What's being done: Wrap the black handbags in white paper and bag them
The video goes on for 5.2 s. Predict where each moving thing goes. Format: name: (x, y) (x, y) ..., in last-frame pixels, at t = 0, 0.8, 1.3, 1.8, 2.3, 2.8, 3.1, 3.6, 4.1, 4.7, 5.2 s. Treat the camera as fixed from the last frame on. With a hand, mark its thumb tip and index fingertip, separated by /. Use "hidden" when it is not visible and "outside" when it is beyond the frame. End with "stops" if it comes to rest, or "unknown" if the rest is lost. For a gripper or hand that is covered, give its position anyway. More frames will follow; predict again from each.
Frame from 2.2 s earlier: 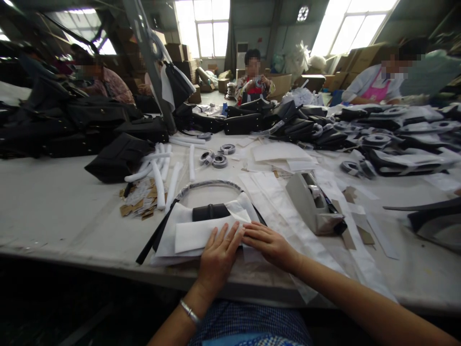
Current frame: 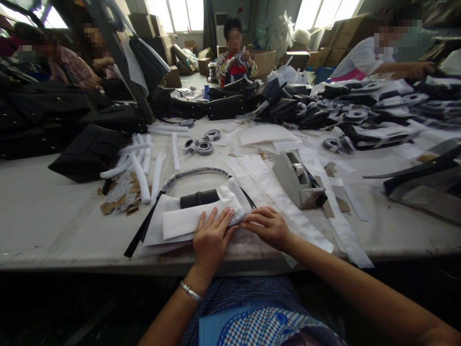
white paper strip: (235, 208) (246, 237) (245, 234) (246, 246) (234, 208) (229, 202) (228, 200) (233, 205) stops
piece of clear tape: hidden hidden hidden hidden hidden hidden hidden hidden (314, 176) (323, 207) (247, 209)
left hand: (236, 227)/(235, 210) (231, 225)/(235, 211) (230, 226)/(235, 211) (228, 225)/(235, 210) stops
right hand: (251, 226)/(241, 226) (255, 254)/(247, 254) (252, 245)/(243, 248) (258, 260)/(247, 267) (237, 205)/(234, 208) (230, 204)/(231, 203) (228, 202)/(230, 200) (311, 172)/(310, 174) (317, 170)/(318, 177) (319, 203)/(322, 208) (254, 213)/(252, 214)

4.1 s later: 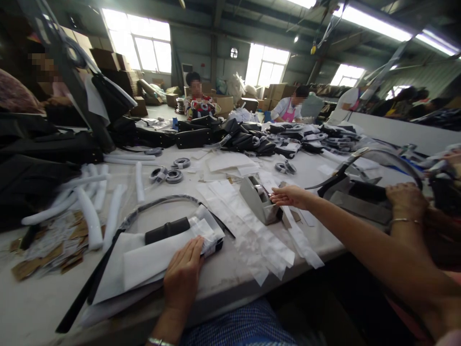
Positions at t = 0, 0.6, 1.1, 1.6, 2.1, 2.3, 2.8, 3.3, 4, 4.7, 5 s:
black handbag with white padding: (162, 250) (160, 251) (160, 249) (159, 250) (160, 250) (161, 249) (164, 249) (165, 249) (161, 252) (168, 242) (166, 242)
white paper strip: (205, 232) (205, 232) (206, 234) (204, 238) (205, 236) (206, 235) (203, 233) (204, 232) (199, 230) (199, 225) (199, 220)
piece of clear tape: (269, 195) (280, 220) (217, 233) (200, 235) (200, 235) (199, 234) (195, 221) (195, 226) hidden hidden hidden
left hand: (200, 253)/(202, 238) (201, 253)/(202, 238) (200, 252)/(201, 239) (199, 252)/(202, 240) (199, 251)/(203, 242) (199, 251)/(203, 241) (201, 253)/(204, 242) (200, 254)/(205, 243) (202, 254)/(205, 241) (151, 276)/(163, 253) (151, 278)/(156, 255)
right hand: (270, 190)/(272, 195) (276, 217)/(279, 221) (224, 236)/(222, 237) (202, 235)/(200, 233) (201, 237)/(198, 230) (201, 237)/(196, 230) (193, 217)/(192, 210) (192, 229)/(191, 223) (205, 262)/(190, 241) (201, 257)/(201, 254) (191, 259)/(189, 249)

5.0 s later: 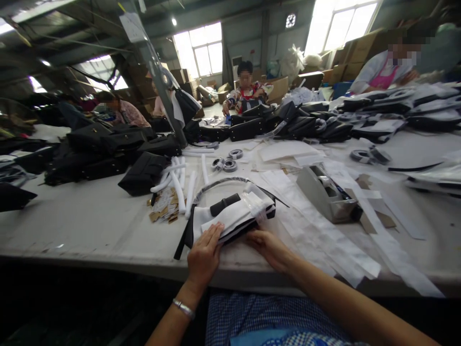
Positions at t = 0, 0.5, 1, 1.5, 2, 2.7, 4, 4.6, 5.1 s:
black handbag with white padding: (229, 216) (228, 212) (221, 206) (219, 206) (222, 202) (235, 222) (237, 222) (242, 219) (241, 221)
white paper strip: (256, 204) (253, 198) (243, 194) (241, 191) (244, 186) hidden hidden (265, 210) (267, 212)
white paper strip: (292, 223) (292, 223) (294, 223) (268, 244) (243, 249) (217, 206) (206, 200) (213, 223) (217, 229)
left hand: (219, 241)/(223, 224) (224, 243)/(218, 224) (218, 235)/(209, 219) (218, 233)/(207, 217) (218, 230)/(213, 215) (233, 248)/(243, 234) (231, 248)/(241, 232) (233, 246)/(237, 236) (232, 249)/(231, 236)
right hand: (250, 235)/(248, 227) (239, 235)/(236, 222) (289, 226)/(283, 219) (260, 231)/(259, 215) (219, 225)/(215, 218) (216, 199)/(220, 196) (203, 193)/(206, 194) (227, 232)/(217, 235) (234, 245)/(225, 246)

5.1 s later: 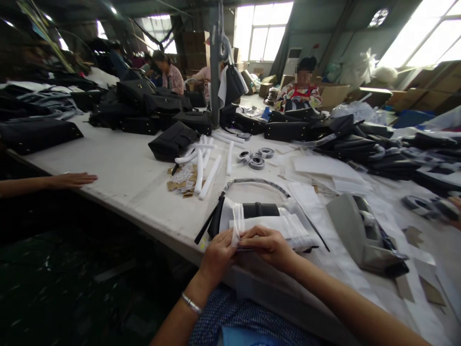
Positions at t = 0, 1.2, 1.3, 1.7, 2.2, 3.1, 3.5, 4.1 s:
white paper strip: (238, 225) (238, 214) (236, 212) (240, 223) (240, 225) (234, 259) (244, 286) (249, 281)
right hand: (248, 247)/(239, 244) (238, 210)/(240, 211) (234, 210)/(237, 213) (257, 251)/(245, 244) (246, 287)/(230, 275) (247, 281)/(232, 269) (249, 283)/(236, 280) (253, 275)/(240, 272)

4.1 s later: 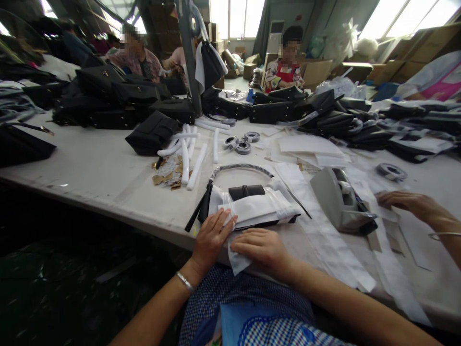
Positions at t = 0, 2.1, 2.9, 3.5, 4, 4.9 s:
black handbag with white padding: (251, 204) (247, 204) (246, 205) (240, 202) stops
white paper strip: (238, 256) (228, 208) (227, 208) (225, 205) (223, 208) (223, 208)
piece of clear tape: hidden (351, 193) (378, 229) (261, 215) (228, 207) (228, 206)
left hand: (227, 230)/(236, 217) (223, 230)/(236, 214) (226, 232)/(236, 215) (224, 228)/(229, 209) (222, 227)/(227, 208) (224, 227)/(231, 213)
right hand: (241, 251)/(229, 250) (362, 179)/(358, 189) (378, 231)/(375, 235) (269, 220)/(266, 221) (230, 207)/(230, 206) (227, 206)/(226, 200)

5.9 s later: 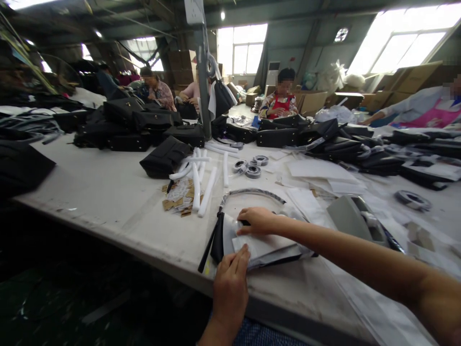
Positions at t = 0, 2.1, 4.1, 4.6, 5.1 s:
black handbag with white padding: (261, 240) (249, 217) hidden hidden hidden
coiled strap in plastic: (253, 171) (271, 171) hidden hidden hidden
brown cardboard strip: hidden hidden outside (449, 262) outside
left hand: (239, 267)/(250, 249) (192, 186)/(207, 196) unknown
right hand: (236, 227)/(237, 221) (270, 172)/(271, 171) (329, 264)/(318, 254) (421, 277)/(432, 282) outside/(451, 255)

